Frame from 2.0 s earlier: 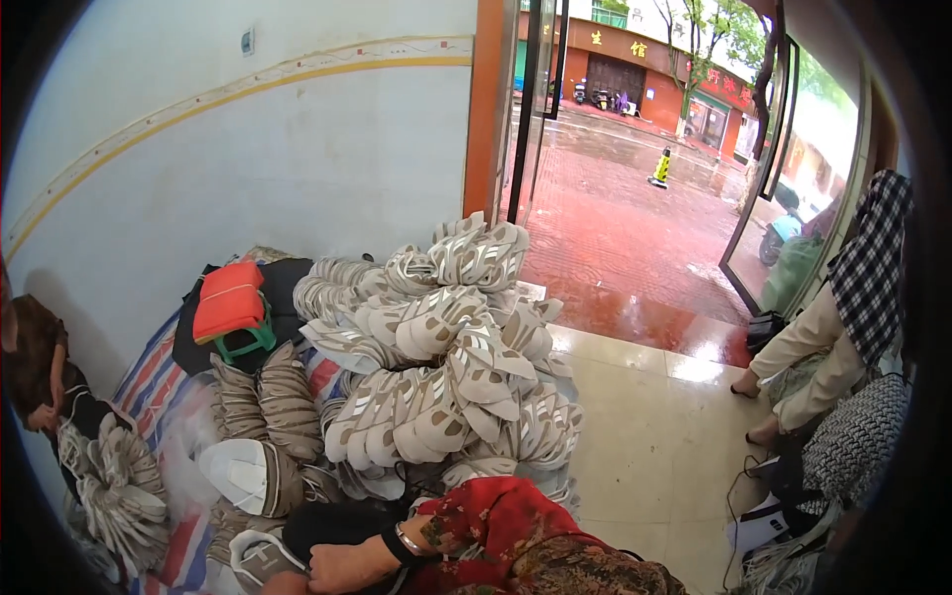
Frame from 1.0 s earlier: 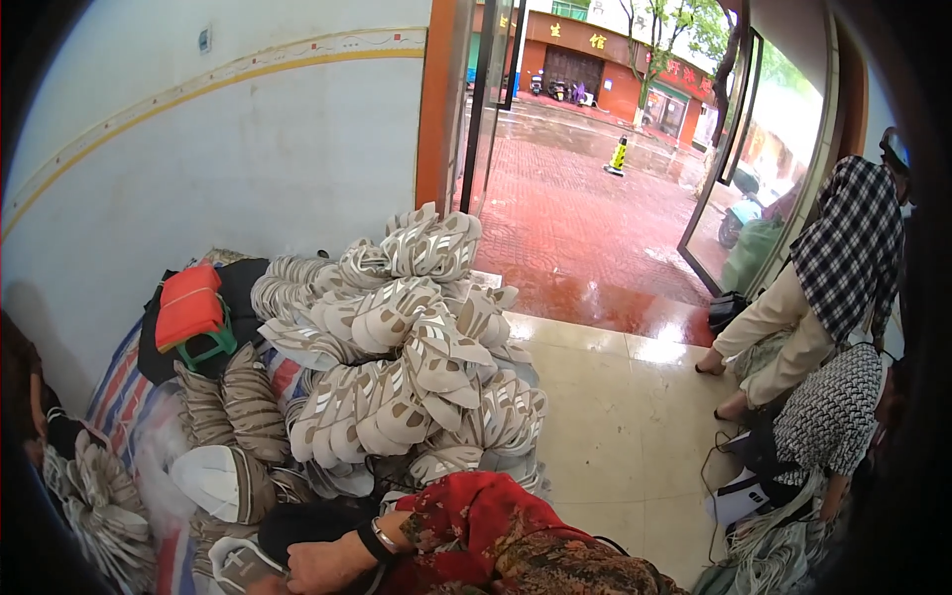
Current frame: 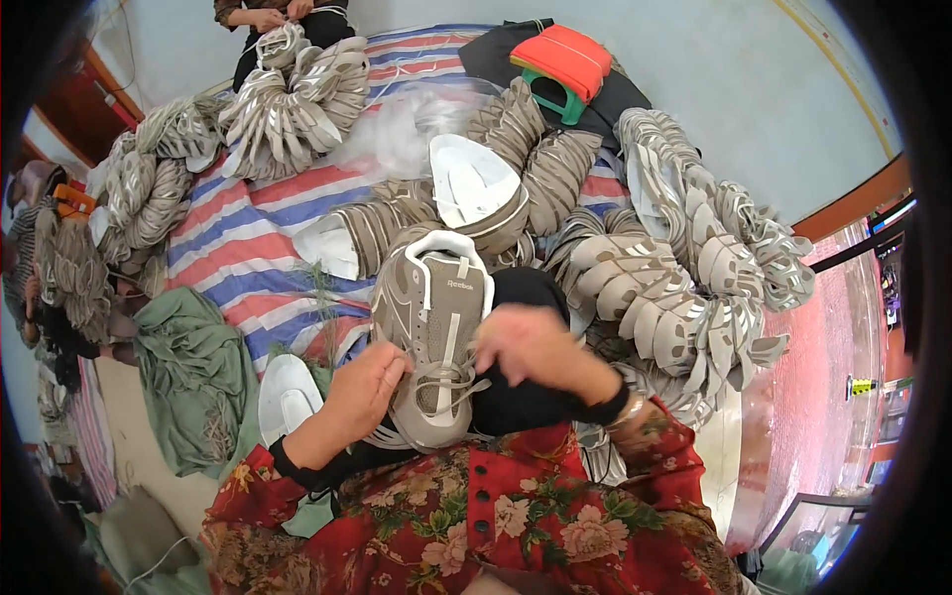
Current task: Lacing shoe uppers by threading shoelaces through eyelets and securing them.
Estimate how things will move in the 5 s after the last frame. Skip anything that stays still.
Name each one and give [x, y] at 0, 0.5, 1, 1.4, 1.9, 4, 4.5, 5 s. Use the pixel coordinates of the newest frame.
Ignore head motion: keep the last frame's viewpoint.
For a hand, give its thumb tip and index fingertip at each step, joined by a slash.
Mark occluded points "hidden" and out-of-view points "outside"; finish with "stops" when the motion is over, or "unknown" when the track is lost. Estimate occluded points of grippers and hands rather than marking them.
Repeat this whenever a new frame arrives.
flat taupe shoelace: [443, 381] [454, 372] [436, 369] [428, 370] [434, 364] hidden [552, 321] [459, 360]
left hand: [404, 362]/[403, 363] [418, 370]/[408, 385] [424, 371]/[412, 375] [420, 379]/[411, 379] [417, 378]/[416, 349] [448, 383]/[450, 304] [518, 330]/[524, 353] [436, 338]/[448, 326]
right hand: [504, 333]/[499, 351] [486, 303]/[475, 307] [444, 357]/[428, 366] [432, 365]/[428, 361] [446, 367]/[445, 356] unknown

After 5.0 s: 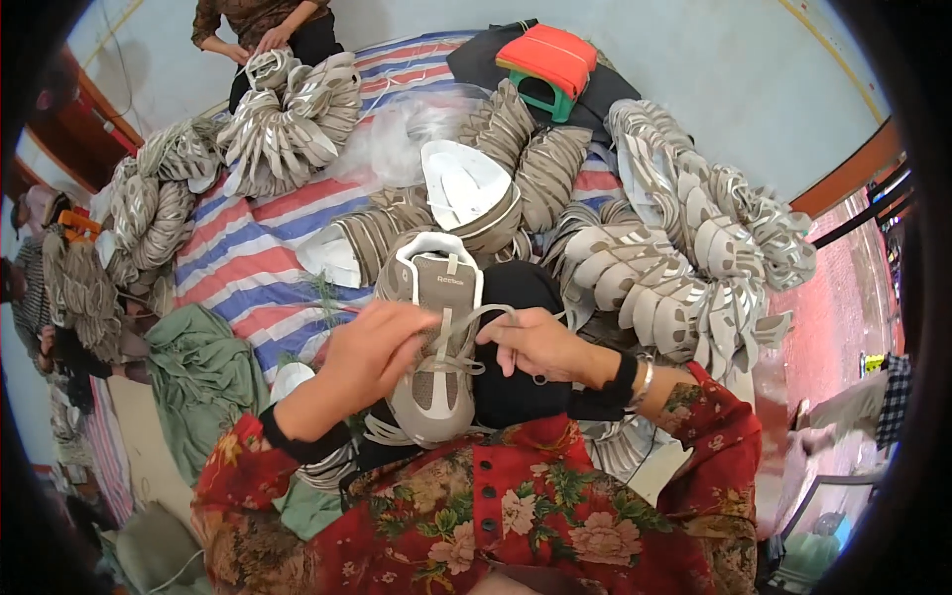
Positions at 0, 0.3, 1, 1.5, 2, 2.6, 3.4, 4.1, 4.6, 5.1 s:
flat taupe shoelace: [451, 354] [445, 358] [454, 360] [462, 358] [448, 335] [447, 341] [446, 344] [413, 357] [427, 361] [426, 358]
left hand: [425, 332]/[435, 320] [400, 370]/[405, 364] [431, 369]/[425, 342] [440, 369]/[448, 358] [442, 387]/[444, 372] [419, 374]/[409, 340] [301, 292]/[318, 295] [179, 349]/[184, 344] [389, 349]/[386, 370] [378, 343]/[378, 353]
right hand: [493, 335]/[480, 341] [476, 359]/[473, 363] [472, 376]/[469, 376] [484, 362]/[477, 361] [489, 193]/[500, 225] [446, 206]/[478, 227] [708, 296]/[700, 319] [559, 320]/[545, 316] [487, 328]/[481, 302] [481, 354]/[478, 350]

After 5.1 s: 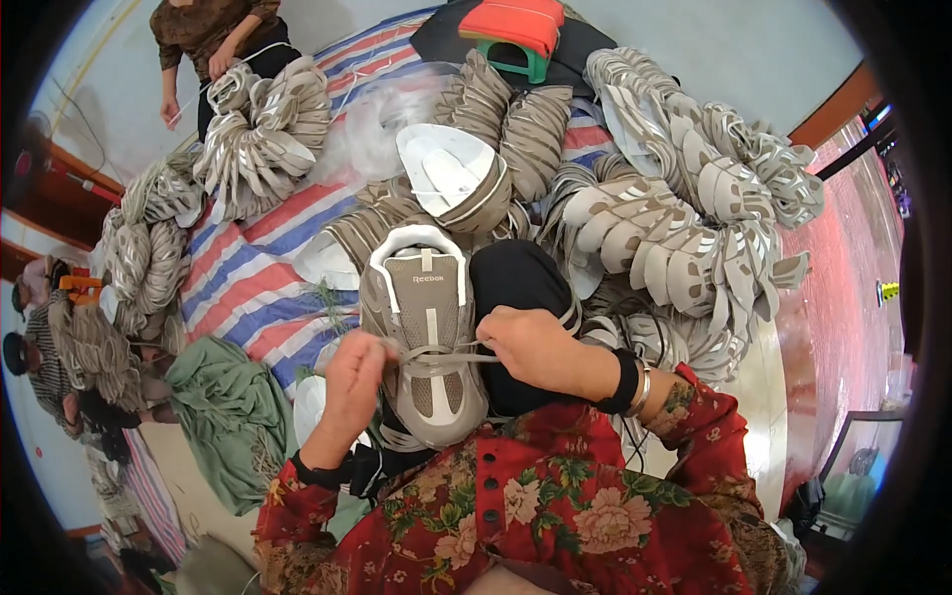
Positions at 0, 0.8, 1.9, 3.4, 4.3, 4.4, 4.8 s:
taupe and white shoe upper: [425, 336] [427, 336] [425, 336] [394, 329] [405, 318] [406, 318] [425, 326]
flat taupe shoelace: [434, 358] [434, 362] [435, 364] [430, 352] [457, 355] [457, 354] [419, 374]
left hand: [383, 350]/[385, 360] [396, 369]/[400, 374] [391, 361]/[399, 378] [378, 334]/[369, 330] [451, 342]/[432, 326] [453, 336]/[436, 321] [396, 317]/[397, 322]
right hand: [490, 346]/[487, 342] [479, 354]/[487, 349] [470, 354]/[476, 348] [455, 343]/[453, 334] [470, 341]/[476, 338] [472, 341]/[478, 337] [433, 375]/[438, 366]

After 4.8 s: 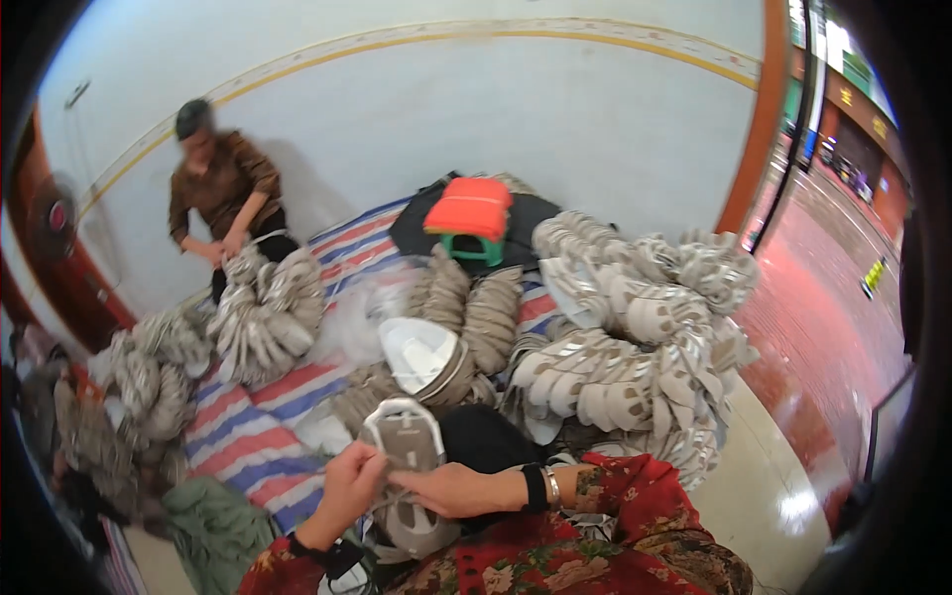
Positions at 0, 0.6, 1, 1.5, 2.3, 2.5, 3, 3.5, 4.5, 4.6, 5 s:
flat taupe shoelace: [399, 498] [406, 482] [410, 482] [421, 478] [423, 484] [411, 483] [403, 479] [414, 490] stops
left hand: [379, 456]/[380, 460] [170, 451]/[176, 454] [373, 505]/[377, 500] [381, 459]/[374, 455] [379, 499]/[371, 497] [305, 451]/[308, 446] [196, 435]/[196, 428] [260, 471]/[262, 467] [369, 478]/[372, 486] [368, 477]/[372, 485] [379, 485]/[385, 495]
right hand: [410, 500]/[415, 495] [658, 313]/[656, 313] [451, 452]/[445, 451] [472, 430]/[470, 434] [476, 488]/[474, 486] [462, 486]/[460, 480] [437, 441]/[434, 435] [525, 465]/[525, 472] [448, 472]/[455, 470] stops

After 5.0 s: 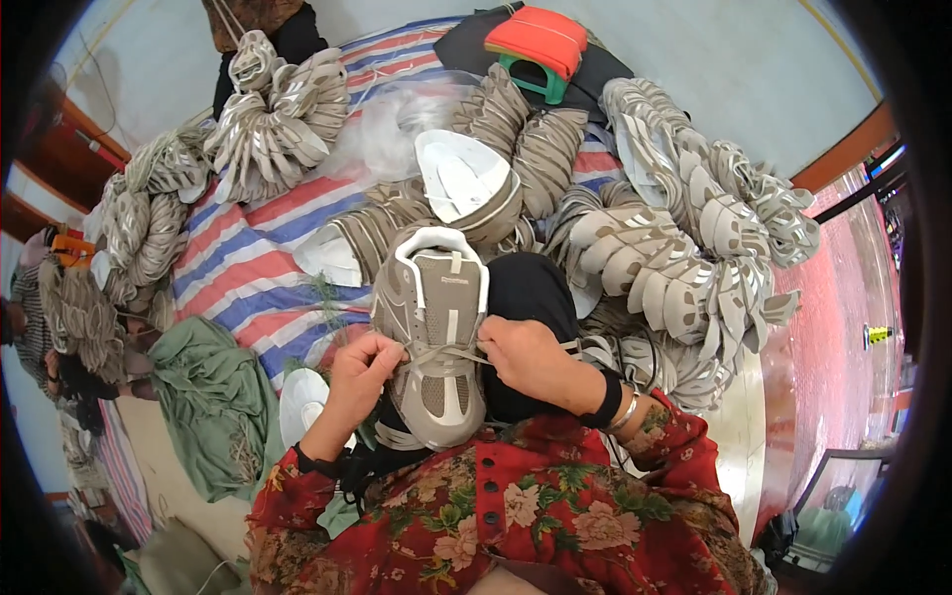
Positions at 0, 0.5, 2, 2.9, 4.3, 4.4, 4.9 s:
flat taupe shoelace: [442, 357] [441, 356] [444, 356] [473, 343] [459, 345] [458, 343] [449, 340]
left hand: [398, 348]/[402, 360] [408, 337]/[403, 351] [434, 307]/[442, 294] [434, 351]/[456, 330] [404, 356]/[418, 352] [405, 355]/[417, 350] [390, 330]/[379, 320]
right hand: [488, 342]/[491, 339] [493, 344]/[489, 338] [481, 289]/[470, 331] [548, 274]/[539, 286] [557, 280]/[542, 298] [557, 276]/[541, 293] [605, 275]/[585, 286]

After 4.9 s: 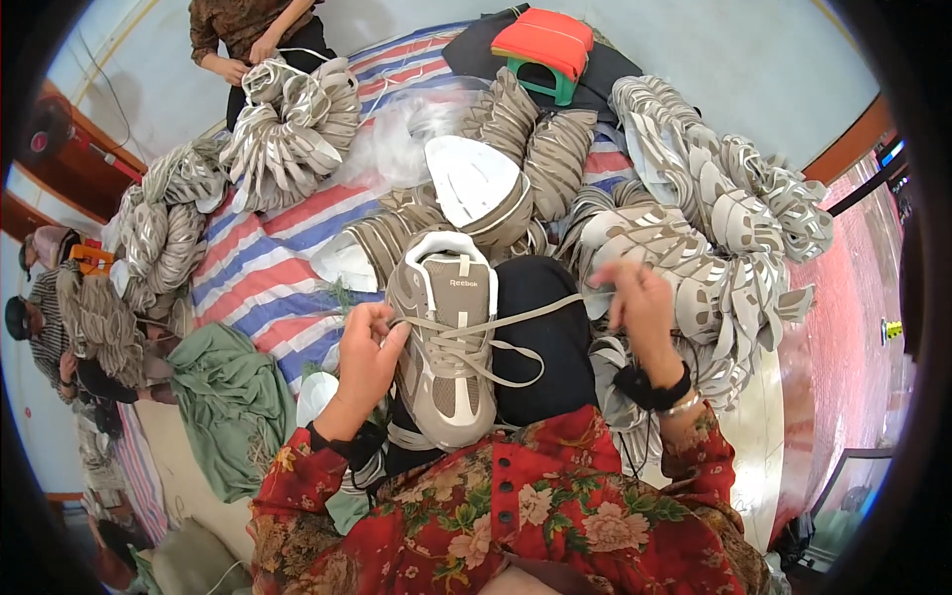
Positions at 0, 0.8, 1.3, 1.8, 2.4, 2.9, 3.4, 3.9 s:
left hand: [401, 333]/[391, 323] [274, 276]/[276, 273] [205, 296]/[212, 292] [256, 297]/[260, 301] [248, 306]/[248, 301] [244, 304]/[247, 305] [281, 310]/[282, 314] [187, 310]/[184, 303]
right hand: [611, 274]/[592, 285] [512, 337]/[514, 328] [514, 324]/[512, 319] [495, 354]/[487, 343] [490, 357]/[491, 351] [507, 349]/[498, 335] [487, 352]/[481, 345] [494, 371]/[495, 362]

